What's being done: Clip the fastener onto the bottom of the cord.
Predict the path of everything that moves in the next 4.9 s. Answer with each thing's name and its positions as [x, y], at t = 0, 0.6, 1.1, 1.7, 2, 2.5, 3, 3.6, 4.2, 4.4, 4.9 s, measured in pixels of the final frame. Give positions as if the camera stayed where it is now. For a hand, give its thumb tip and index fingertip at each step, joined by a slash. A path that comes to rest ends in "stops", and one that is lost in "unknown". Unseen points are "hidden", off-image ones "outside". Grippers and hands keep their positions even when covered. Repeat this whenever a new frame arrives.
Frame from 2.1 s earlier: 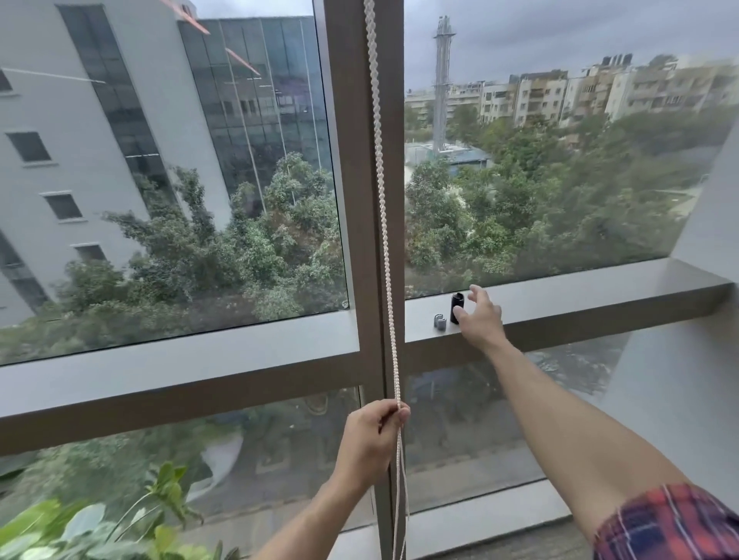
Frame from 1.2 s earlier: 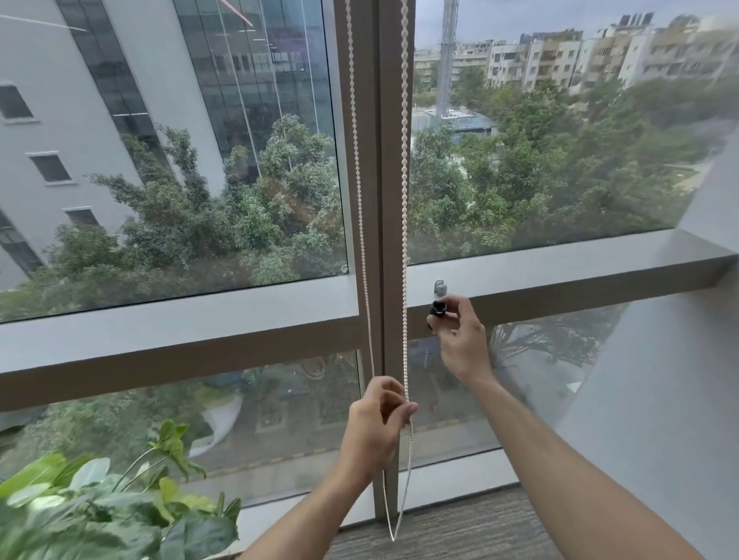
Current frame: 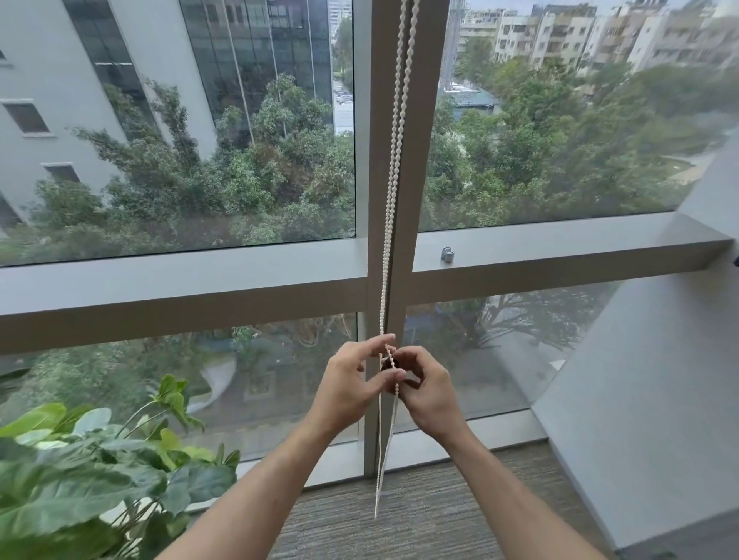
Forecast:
white beaded blind cord: [386, 266] [386, 262] [378, 261] [372, 261] [363, 258] [373, 254] [371, 253] [365, 250] [373, 258] [371, 258] [378, 261]
black cylindrical fastener body: [393, 365] [391, 361] [389, 354] [385, 348] [382, 346] [384, 342] [388, 340] [385, 340] [382, 348] [382, 350] [383, 355]
small gray fastener cap: [447, 255] [447, 255] [447, 255] [448, 255] [445, 255] [419, 295] [405, 333] [404, 332] [394, 342] [393, 343] [389, 349]
left hand: [404, 372]/[396, 333] [401, 370]/[399, 340] [404, 363]/[395, 339] [397, 360]/[390, 338] [395, 357]/[386, 333] [398, 353]/[389, 330] [400, 352]/[392, 328] [394, 356]/[388, 329] [392, 362]/[387, 333] [392, 364]/[387, 336] [396, 366]/[397, 337]
right hand: [387, 371]/[389, 355] [388, 372]/[396, 355] [432, 320]/[435, 307] [436, 256]/[449, 254] [437, 259]/[444, 258] [409, 302]/[416, 301] [402, 347]/[403, 335] [412, 343]/[403, 334] [399, 348]/[385, 324] [398, 349]/[390, 324] [397, 349]/[385, 340]

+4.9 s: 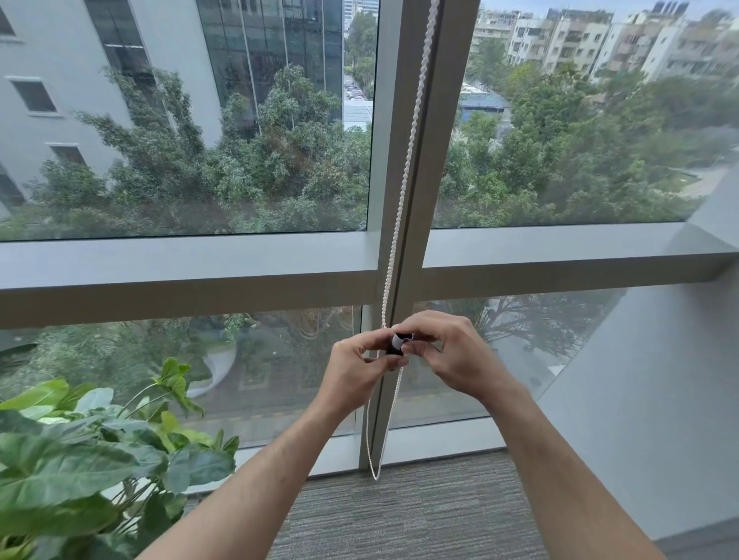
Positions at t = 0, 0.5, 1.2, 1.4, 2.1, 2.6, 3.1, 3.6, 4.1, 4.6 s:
white beaded blind cord: [393, 254] [385, 254] [403, 261] [408, 264] [391, 274] [386, 294] [417, 342] [401, 383] [387, 409] [386, 433]
black cylindrical fastener body: [393, 348] [395, 359] [399, 358] [399, 363] [417, 369] [432, 404] [438, 437] [429, 469] [416, 497] [403, 506]
small gray fastener cap: [401, 341] [397, 337] [406, 350] [404, 359] [416, 376] [428, 413] [435, 439] [422, 468] [408, 492] [399, 500]
left hand: [405, 359]/[407, 330] [405, 357]/[410, 333] [408, 369]/[412, 343] [408, 374]/[416, 347] [397, 372]/[403, 351] [389, 367]/[380, 360] [421, 421]/[420, 420] [406, 431]/[404, 431] [390, 450]/[389, 448] [387, 470]/[385, 467]
right hand: [407, 342]/[396, 332] [406, 335]/[396, 329] [414, 329]/[407, 323] [405, 347]/[397, 345] [398, 382]/[412, 356] [410, 416]/[424, 391] [417, 444]/[423, 430] [407, 472]/[416, 465] [396, 489]/[406, 493] [389, 494]/[393, 502]

